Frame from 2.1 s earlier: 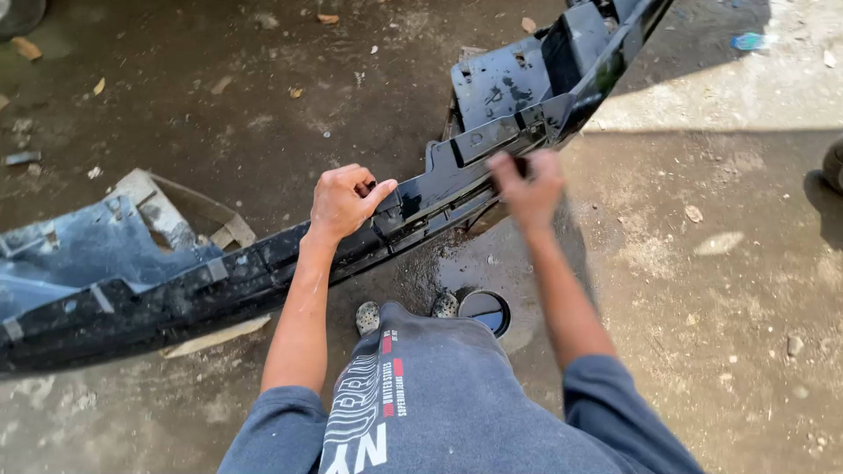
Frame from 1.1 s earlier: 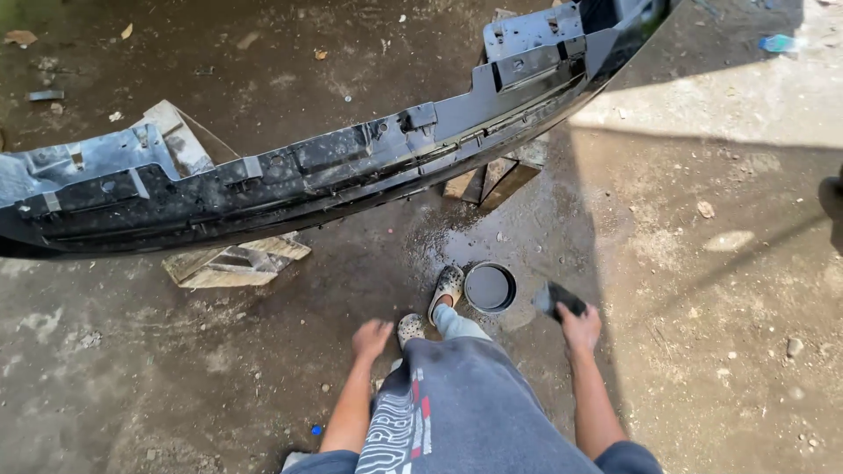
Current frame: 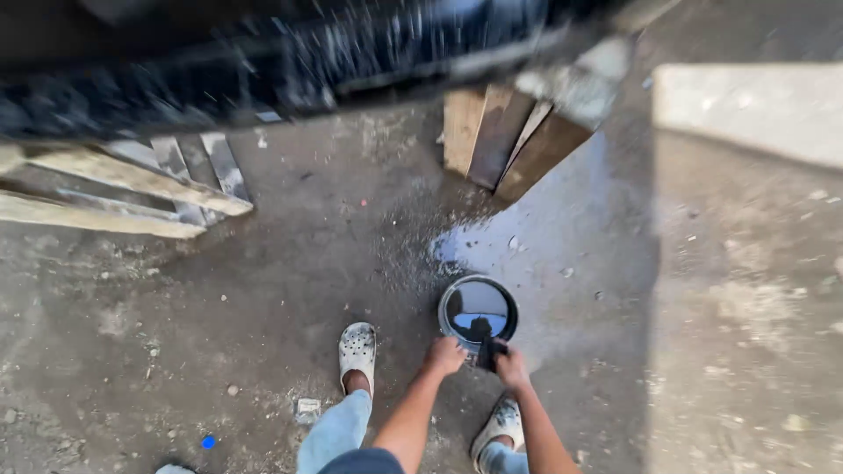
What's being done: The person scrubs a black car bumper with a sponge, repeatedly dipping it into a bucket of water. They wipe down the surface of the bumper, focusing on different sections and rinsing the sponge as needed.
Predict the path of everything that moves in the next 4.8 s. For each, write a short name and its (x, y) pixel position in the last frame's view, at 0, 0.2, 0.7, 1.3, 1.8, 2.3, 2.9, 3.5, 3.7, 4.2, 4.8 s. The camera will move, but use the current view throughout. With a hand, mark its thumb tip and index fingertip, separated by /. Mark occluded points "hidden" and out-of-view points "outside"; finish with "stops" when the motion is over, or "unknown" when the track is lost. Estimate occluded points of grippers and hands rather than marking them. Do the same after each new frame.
dark flat sanding sponge sheet: (491, 353) (477, 318) (518, 320) (731, 261) (629, 412) (623, 286) outside outside outside outside outside
left hand: (469, 351)/(460, 348) (474, 322)/(469, 321) (499, 283)/(501, 295) (458, 14)/outside (740, 77)/outside outside outside outside outside outside outside
right hand: (498, 355)/(496, 356) (478, 323)/(482, 318) (516, 327)/(516, 306) (730, 275)/(760, 226) (636, 401)/(634, 388) (575, 89)/outside outside outside outside outside outside

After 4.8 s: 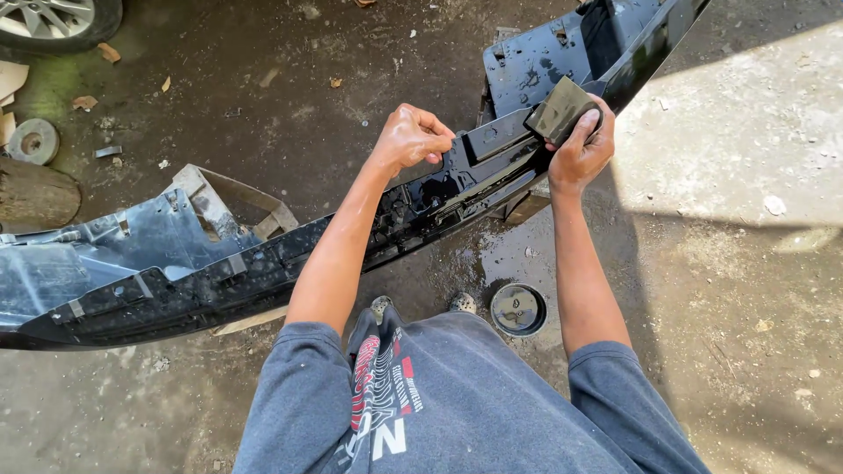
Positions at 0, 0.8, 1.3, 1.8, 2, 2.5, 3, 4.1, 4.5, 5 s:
dark flat sanding sponge sheet: (562, 112) (553, 113) (553, 115) (551, 114) (551, 115) (549, 114) (549, 117) (558, 93) stops
left hand: (447, 143)/(448, 139) (450, 140)/(442, 143) (446, 141)/(443, 143) (444, 145)/(442, 146) (454, 141)/(444, 144) (449, 142)/(442, 144) (440, 142)/(441, 142) (508, 120)/(493, 121) (510, 129)/(499, 126) (515, 116)/(499, 123)
right hand: (594, 108)/(583, 95) (586, 110)/(580, 97) (585, 113)/(578, 98) (583, 112)/(576, 97) (581, 113)/(576, 98) (581, 112)/(576, 98) (581, 112)/(576, 99) (591, 87)/(587, 75) stops

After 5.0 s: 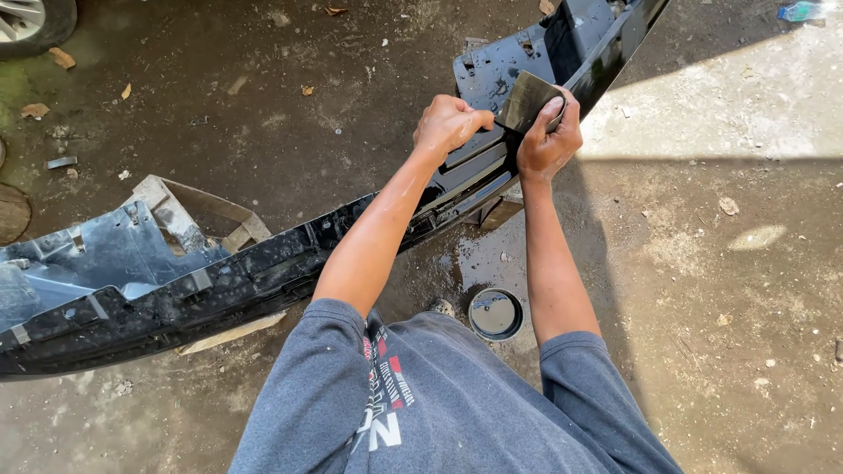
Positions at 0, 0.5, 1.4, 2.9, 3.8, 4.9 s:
left hand: (487, 125)/(472, 131) (472, 143)/(473, 118) (482, 117)/(476, 113) (479, 121)/(477, 120) (473, 137)/(474, 120) (477, 141)/(475, 127)

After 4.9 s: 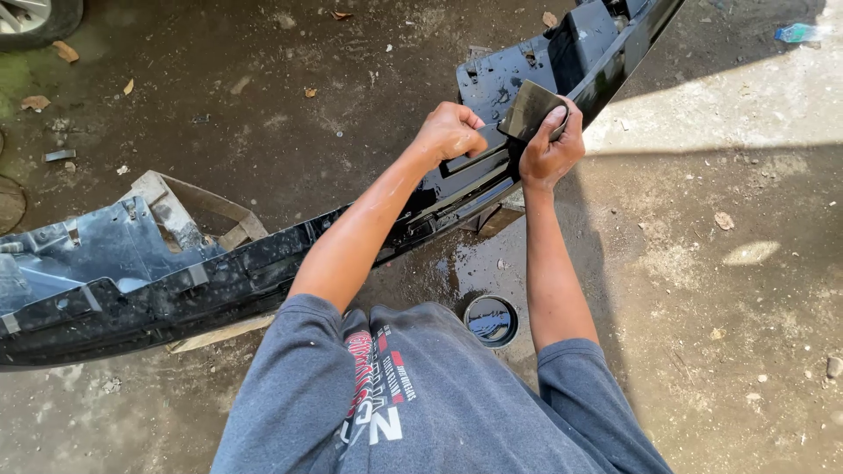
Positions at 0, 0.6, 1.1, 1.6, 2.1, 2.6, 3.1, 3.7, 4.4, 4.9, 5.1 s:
dark flat sanding sponge sheet: (532, 112) (536, 110) (548, 101) (526, 110) (463, 129) (472, 117) (467, 133) (544, 174) (528, 144) stops
left hand: (479, 148)/(477, 134) (502, 133)/(467, 139) (507, 157)/(477, 109) (442, 196)/(409, 143) (428, 208)/(393, 132) (421, 207)/(391, 138) (422, 207)/(394, 138) (439, 179)/(411, 124) (464, 131)/(450, 124) (472, 124)/(460, 118) (474, 129)/(465, 121)
right hand: (562, 107)/(558, 95) (565, 108)/(562, 97) (579, 105)/(570, 92) (533, 104)/(546, 112) (448, 132)/(464, 131) (454, 117)/(472, 122) (447, 130)/(472, 148) (545, 164)/(539, 168) (533, 136)/(521, 138) (538, 135)/(527, 133) (539, 134)/(528, 131)

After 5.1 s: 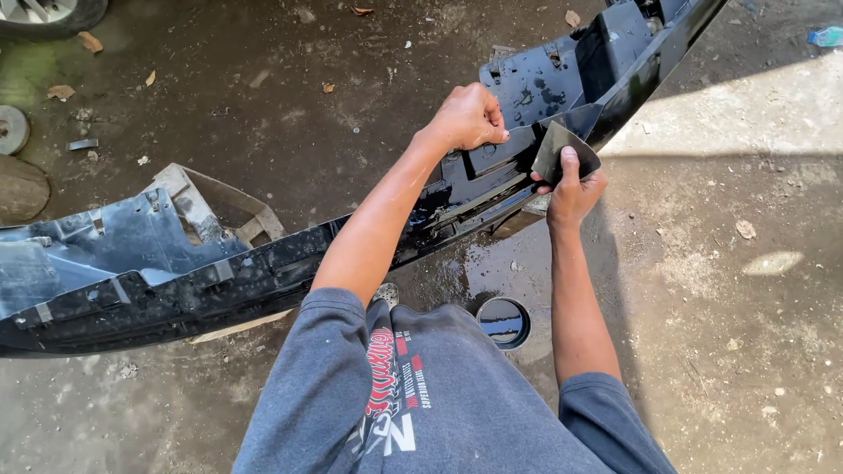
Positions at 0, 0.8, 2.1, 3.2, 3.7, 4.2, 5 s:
dark flat sanding sponge sheet: (564, 154) (559, 152) (503, 329) (509, 283) (517, 291) (532, 300) (546, 212)
small gray sanding block: hidden hidden hidden hidden (494, 279) (509, 314) (445, 219)
left hand: (503, 137)/(494, 129) (500, 165)/(496, 128) (455, 335)/(450, 312) (497, 293)/(504, 276) (492, 295)/(499, 283) (517, 290)/(522, 293) (461, 224)/(439, 199)
right hand: (570, 146)/(558, 142) (566, 144)/(553, 146) (505, 328)/(512, 322) (501, 305)/(500, 292) (519, 299)/(526, 283) (531, 304)/(539, 284) (547, 202)/(557, 192)

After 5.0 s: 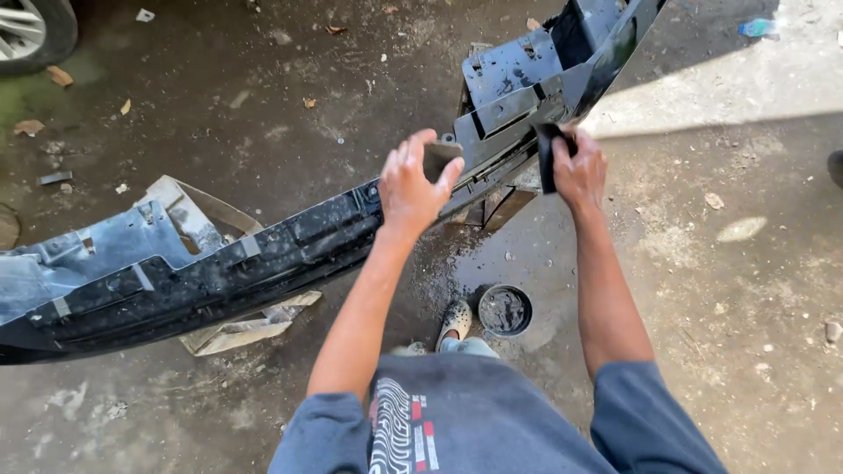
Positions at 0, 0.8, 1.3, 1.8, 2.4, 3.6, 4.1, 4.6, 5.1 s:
dark flat sanding sponge sheet: (552, 154) (525, 114) (531, 117) (525, 144) (522, 122) (514, 113) (522, 97) (515, 94) (504, 120)
left hand: (460, 164)/(431, 135) (445, 166)/(421, 146) (447, 168)/(426, 144) (445, 160)/(422, 138) (446, 164)/(421, 143) (441, 161)/(418, 143) stops
right hand: (553, 139)/(561, 129) (493, 111)/(522, 114) (498, 111)/(521, 117) (509, 126)/(528, 126) (510, 107)/(527, 102) (490, 105)/(517, 107) (495, 94)/(520, 97) (488, 89)/(517, 88) (486, 98)/(513, 98)

